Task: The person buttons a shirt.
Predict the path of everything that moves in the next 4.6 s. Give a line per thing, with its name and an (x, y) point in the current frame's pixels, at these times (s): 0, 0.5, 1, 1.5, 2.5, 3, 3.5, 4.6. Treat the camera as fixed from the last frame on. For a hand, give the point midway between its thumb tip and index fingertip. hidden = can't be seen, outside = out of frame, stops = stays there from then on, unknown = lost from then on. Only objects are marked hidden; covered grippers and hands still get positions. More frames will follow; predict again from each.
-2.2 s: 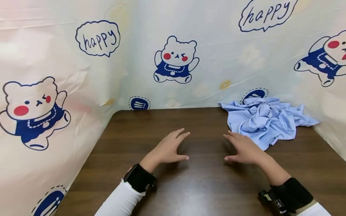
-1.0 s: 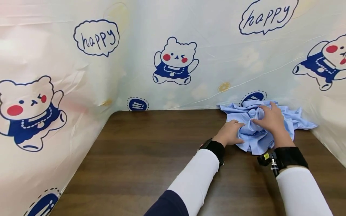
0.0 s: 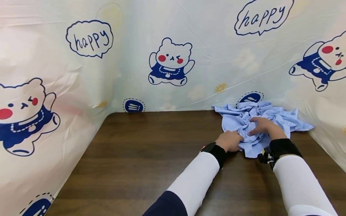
light blue short-sleeved shirt: (259, 125) (250, 129) (234, 135) (216, 139) (181, 142) (180, 146) (181, 146) (186, 147)
left hand: (238, 146) (229, 154) (216, 165) (201, 173) (171, 181) (157, 152) (149, 133) (133, 135)
right hand: (245, 129) (236, 134) (221, 142) (203, 149) (170, 154) (186, 126) (209, 128) (225, 126)

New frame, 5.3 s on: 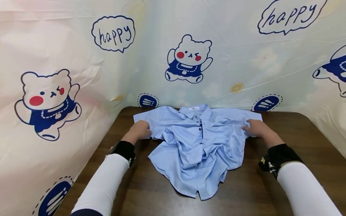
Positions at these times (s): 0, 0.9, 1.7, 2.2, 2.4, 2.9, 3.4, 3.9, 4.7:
light blue short-sleeved shirt: (198, 146) (199, 151) (201, 158) (201, 158) (201, 158) (202, 158) (202, 159) (201, 155) (200, 124)
left hand: (144, 132) (168, 154) (157, 170) (164, 147) (164, 148) (164, 149) (162, 148) (160, 139) (149, 107)
right hand: (240, 125) (222, 153) (234, 162) (230, 148) (230, 149) (231, 152) (232, 150) (235, 141) (250, 105)

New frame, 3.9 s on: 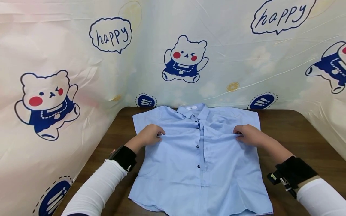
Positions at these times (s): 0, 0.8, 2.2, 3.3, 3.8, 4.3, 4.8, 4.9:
light blue short-sleeved shirt: (198, 153) (196, 122) (199, 146) stops
left hand: (158, 138) (146, 106) (147, 154) (141, 142) (141, 143) (148, 135) (183, 120) (186, 120)
right hand: (231, 138) (244, 103) (246, 153) (247, 140) (247, 142) unknown

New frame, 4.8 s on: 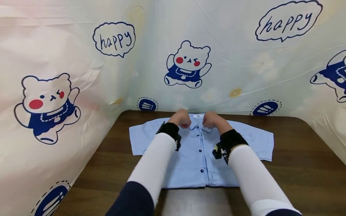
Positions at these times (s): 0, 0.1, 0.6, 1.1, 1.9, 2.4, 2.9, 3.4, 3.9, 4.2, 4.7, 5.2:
left hand: (185, 125) (187, 125) (190, 128) (191, 125) (195, 124) (195, 123) (194, 125) (196, 125) (194, 124) (187, 128) (173, 146) (171, 145)
right hand: (200, 127) (199, 130) (197, 131) (199, 127) (197, 123) (196, 126) (196, 128) (198, 127) (197, 124) (202, 128) (211, 143) (210, 143)

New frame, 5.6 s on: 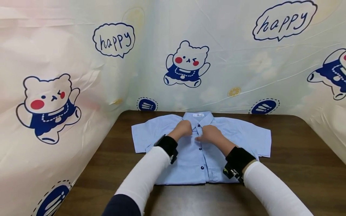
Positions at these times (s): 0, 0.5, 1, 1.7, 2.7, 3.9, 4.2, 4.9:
left hand: (184, 134) (191, 135) (194, 133) (194, 132) (193, 135) (194, 154) stops
right hand: (197, 139) (201, 135) (198, 133) (196, 135) (197, 136) (203, 153) (201, 151) (199, 153)

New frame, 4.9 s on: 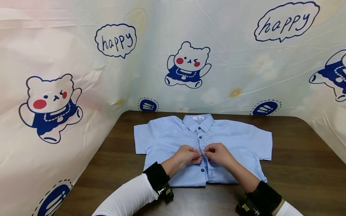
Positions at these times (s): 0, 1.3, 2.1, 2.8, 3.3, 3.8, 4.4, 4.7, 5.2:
light blue short-sleeved shirt: (203, 151) (202, 151) (202, 151) (202, 152) (203, 147) (203, 144) stops
left hand: (196, 155) (196, 154) (195, 156) (168, 172) (168, 163) (169, 159) (195, 165) (194, 165) (197, 163)
right hand: (199, 154) (200, 153) (200, 156) (223, 170) (223, 167) (222, 163) (205, 169) (206, 170) (203, 164)

